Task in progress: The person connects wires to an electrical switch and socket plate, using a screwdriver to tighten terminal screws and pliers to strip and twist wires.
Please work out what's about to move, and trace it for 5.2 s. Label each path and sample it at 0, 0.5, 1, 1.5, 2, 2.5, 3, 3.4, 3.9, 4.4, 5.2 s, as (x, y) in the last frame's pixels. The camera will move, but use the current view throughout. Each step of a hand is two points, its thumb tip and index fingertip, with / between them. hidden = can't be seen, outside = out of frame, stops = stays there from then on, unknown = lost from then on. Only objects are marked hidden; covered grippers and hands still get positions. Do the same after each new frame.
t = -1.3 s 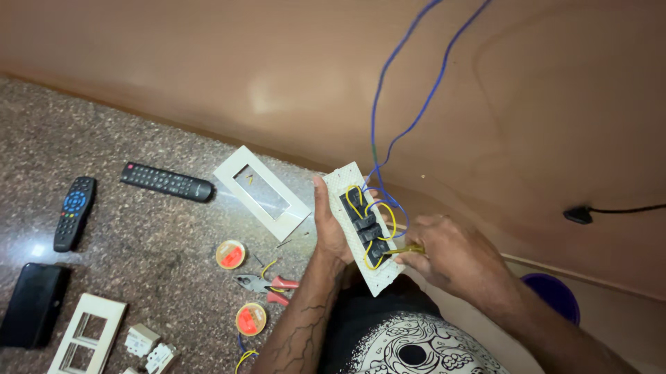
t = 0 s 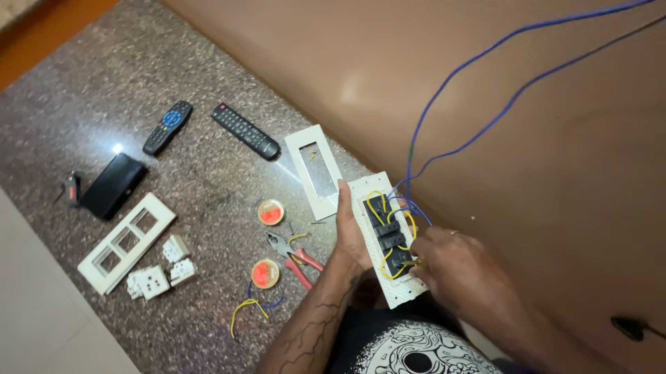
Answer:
yellow tester screwdriver: (415, 263) (432, 262) (432, 258) (412, 253) (415, 253) (428, 244) (443, 235) (430, 228) (425, 231) (419, 234) (432, 211)
left hand: (334, 183)/(394, 192) (347, 218)/(407, 214) (351, 213)/(407, 209) (340, 204)/(401, 207) (341, 205)/(401, 208) (347, 205)/(402, 206) (346, 207)/(405, 201) (351, 207)/(405, 203) (358, 211)/(403, 207) (340, 209)/(389, 201) (326, 214)/(379, 197)
right hand: (413, 274)/(415, 258) (430, 278)/(434, 264) (434, 266)/(445, 261) (416, 255)/(434, 256) (433, 259)/(433, 255) (437, 264)/(440, 255) (434, 251)/(439, 225) (421, 241)/(426, 220) (416, 244)/(428, 231) (418, 240)/(420, 228) (420, 224)/(419, 225)

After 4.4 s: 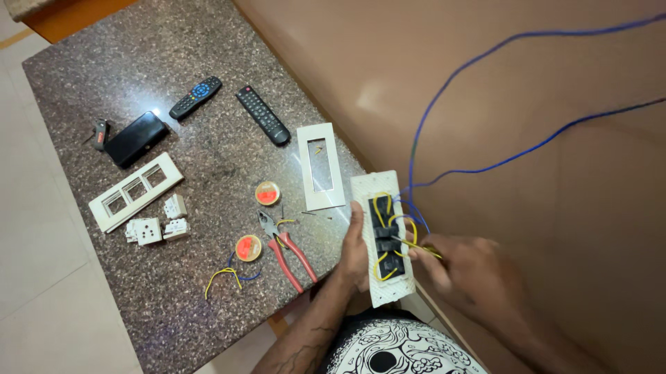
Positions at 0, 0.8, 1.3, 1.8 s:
yellow tester screwdriver: (418, 247) (438, 230) (441, 229) (443, 196)
left hand: (349, 205)/(399, 211) (334, 207)/(389, 204) (336, 211)/(393, 213) (341, 223)/(375, 217)
right hand: (416, 253)/(421, 242) (423, 240)/(422, 241) (429, 241)/(425, 236) (397, 213)/(432, 169)

